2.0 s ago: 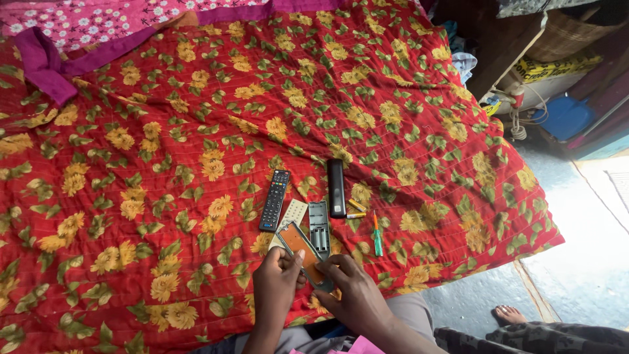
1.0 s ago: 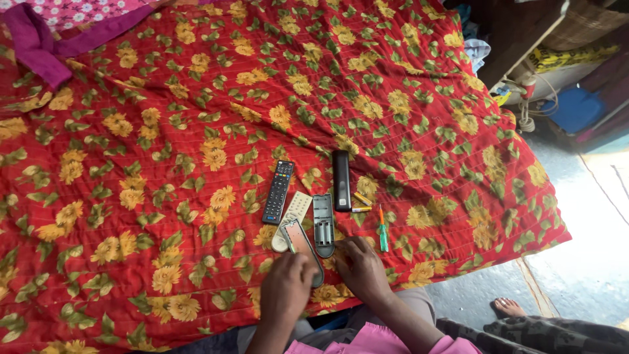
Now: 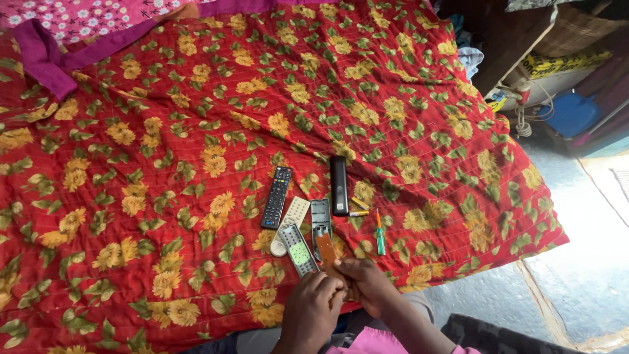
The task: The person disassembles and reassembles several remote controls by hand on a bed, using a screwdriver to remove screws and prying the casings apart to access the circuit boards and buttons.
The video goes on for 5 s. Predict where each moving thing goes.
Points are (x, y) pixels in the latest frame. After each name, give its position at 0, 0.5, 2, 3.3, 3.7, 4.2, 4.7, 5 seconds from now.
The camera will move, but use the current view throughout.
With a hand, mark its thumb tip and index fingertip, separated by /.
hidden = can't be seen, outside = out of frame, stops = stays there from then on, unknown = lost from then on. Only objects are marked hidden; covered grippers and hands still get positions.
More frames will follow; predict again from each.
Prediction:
green and brown circuit board: (329, 259) (368, 233) (388, 238) (393, 276) (394, 274) (383, 264) (357, 249) (356, 245)
gray remote back shell: (321, 224) (322, 226) (315, 226) (342, 245) (348, 249) (355, 249) (344, 246) (340, 247)
left hand: (344, 293)/(337, 290) (332, 248)/(317, 238) (292, 220)/(325, 204) (317, 263)/(352, 238) (327, 269)/(359, 242) (334, 266)/(360, 234) (321, 253)/(352, 228) (319, 251)/(353, 235)
right hand: (343, 261)/(333, 272) (380, 235)/(365, 242) (383, 260)/(372, 237) (365, 296)/(376, 256) (367, 298)/(379, 256) (361, 290)/(374, 252) (350, 287)/(368, 249) (349, 289)/(366, 247)

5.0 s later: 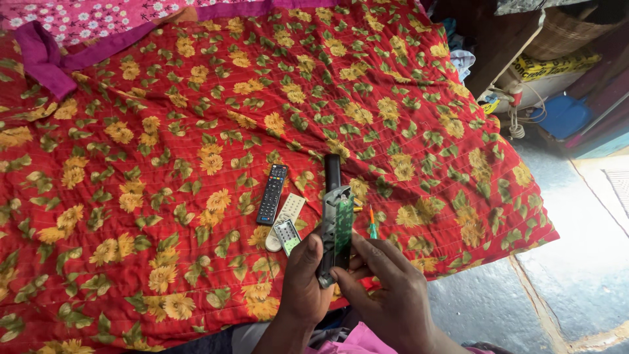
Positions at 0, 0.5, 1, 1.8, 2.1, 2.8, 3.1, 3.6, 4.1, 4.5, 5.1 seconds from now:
green and brown circuit board: (344, 233) (347, 232) (359, 237) (368, 230) (377, 221) (375, 224) (341, 232) (358, 226) (356, 227) (377, 239) (394, 266)
gray remote back shell: (329, 235) (330, 233) (322, 231) (320, 232) (319, 232) (339, 245) (347, 269) (330, 249) (332, 246) (310, 237) (319, 243)
left hand: (309, 238)/(343, 225) (304, 242)/(341, 229) (293, 230)/(333, 229) (292, 230)/(331, 213) (295, 231)/(330, 212) (320, 242)/(331, 220) (320, 241)/(345, 227) (311, 242)/(333, 228) (318, 243)/(334, 223) (288, 242)/(312, 214) (304, 274)/(329, 229)
right hand: (337, 275)/(353, 234) (335, 272)/(355, 227) (363, 262)/(344, 245) (400, 243)/(369, 235) (403, 240)/(379, 220) (382, 247)/(375, 213) (367, 247)/(370, 219) (368, 239)/(366, 225) (360, 246)/(358, 232) (373, 267)/(376, 236) (362, 296)/(390, 255)

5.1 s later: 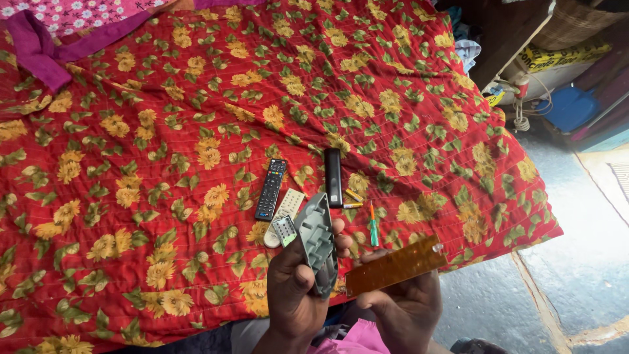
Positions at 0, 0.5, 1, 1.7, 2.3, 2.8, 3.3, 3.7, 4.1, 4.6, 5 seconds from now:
green and brown circuit board: (395, 266) (391, 267) (388, 274) (378, 253) (375, 235) (364, 234) (344, 227) (338, 223) (323, 227) stops
gray remote back shell: (317, 243) (331, 246) (337, 248) (342, 242) (338, 237) (337, 235) (331, 232) (328, 235) (318, 242) stops
left hand: (301, 277)/(328, 228) (315, 278)/(339, 229) (320, 285)/(343, 234) (324, 268)/(351, 223) (323, 250)/(347, 219) (323, 245)/(342, 213) (312, 233)/(337, 208) (305, 226)/(338, 213) (290, 225)/(334, 219) (292, 226)/(334, 222) (295, 226)/(337, 224)
right hand: (361, 297)/(391, 255) (359, 301)/(385, 261) (361, 309)/(379, 266) (356, 295)/(379, 263) (359, 279)/(373, 250) (352, 276)/(366, 250) (345, 272)/(353, 252) (348, 267)/(348, 248) (336, 301)/(336, 255) (334, 294)/(335, 257) (338, 298)/(334, 263)

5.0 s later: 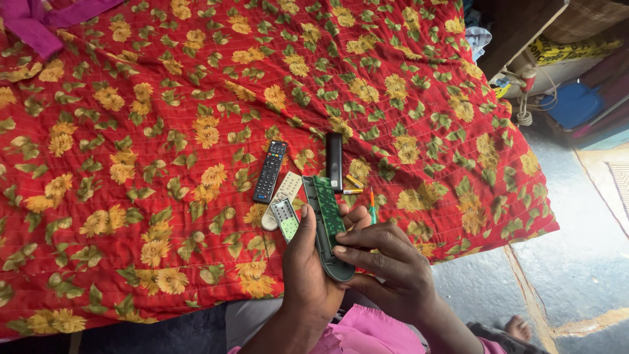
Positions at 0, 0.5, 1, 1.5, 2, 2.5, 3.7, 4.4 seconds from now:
green and brown circuit board: (330, 215) (332, 215) (330, 215) (329, 215) (337, 216) (333, 222) (359, 247) (366, 258)
gray remote back shell: (324, 231) (325, 232) (321, 230) (322, 230) (328, 226) (331, 229) (359, 256) (364, 265)
left hand: (299, 211)/(343, 211) (301, 211)/(344, 210) (293, 207)/(342, 207) (292, 218)/(339, 207) (308, 230)/(337, 200) (308, 236)/(338, 205) (356, 255)/(367, 241) (363, 265)/(374, 253)
right hand: (341, 286)/(340, 250) (341, 288)/(340, 254) (338, 282)/(352, 240) (339, 308)/(346, 259) (338, 270)/(358, 233) (336, 268)/(350, 244) (371, 241)/(376, 203) (375, 257)/(388, 227)

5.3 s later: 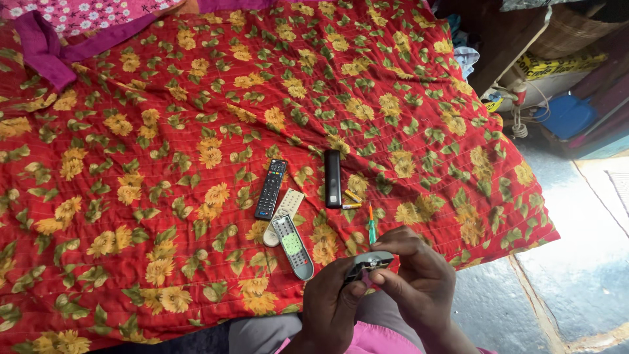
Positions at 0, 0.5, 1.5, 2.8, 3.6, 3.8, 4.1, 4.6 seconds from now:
green and brown circuit board: (366, 270) (370, 274) (373, 278) (337, 269) (326, 255) stops
gray remote back shell: (365, 268) (369, 273) (375, 275) (338, 276) (328, 262) stops
left hand: (361, 283)/(367, 258) (371, 286)/(375, 270) (375, 288)/(379, 269) (317, 238)/(314, 230) (301, 220)/(297, 219) (302, 218)/(298, 219) (300, 218)/(299, 217) (313, 227)/(311, 228)
right hand: (374, 276)/(379, 249) (380, 275)/(385, 255) (382, 288)/(391, 265) (352, 288)/(344, 278) (345, 291)/(333, 274) (343, 288)/(333, 274) (342, 290)/(333, 274) (337, 296)/(331, 273)

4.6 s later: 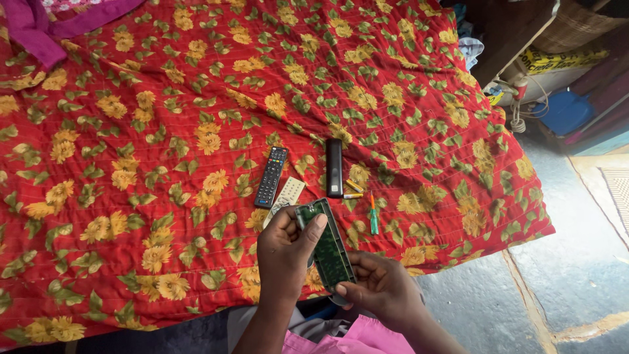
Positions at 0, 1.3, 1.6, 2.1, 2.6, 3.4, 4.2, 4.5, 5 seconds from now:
gray remote front shell with keypad: (290, 225) (290, 225) (290, 225) (278, 228) (267, 231) (325, 217) (347, 221) (344, 221) (342, 219)
green and brown circuit board: (327, 248) (336, 232) (311, 234) (294, 235) (241, 225) (296, 229) (324, 230) stops
gray remote back shell: (329, 253) (337, 238) (313, 239) (296, 240) (245, 229) (298, 233) (325, 236) stops
left hand: (318, 218)/(316, 219) (288, 234)/(284, 234) (304, 244)/(320, 237) (297, 245)/(305, 236) (247, 231)/(256, 227) (299, 237)/(306, 229) (332, 241)/(338, 236) stops
right hand: (340, 288)/(333, 264) (343, 258)/(339, 246) (322, 264)/(318, 249) (306, 267)/(303, 249) (285, 258)/(299, 221) (334, 241)/(342, 214) (374, 235)/(354, 221) (372, 237)/(352, 226) (366, 240)/(353, 226)

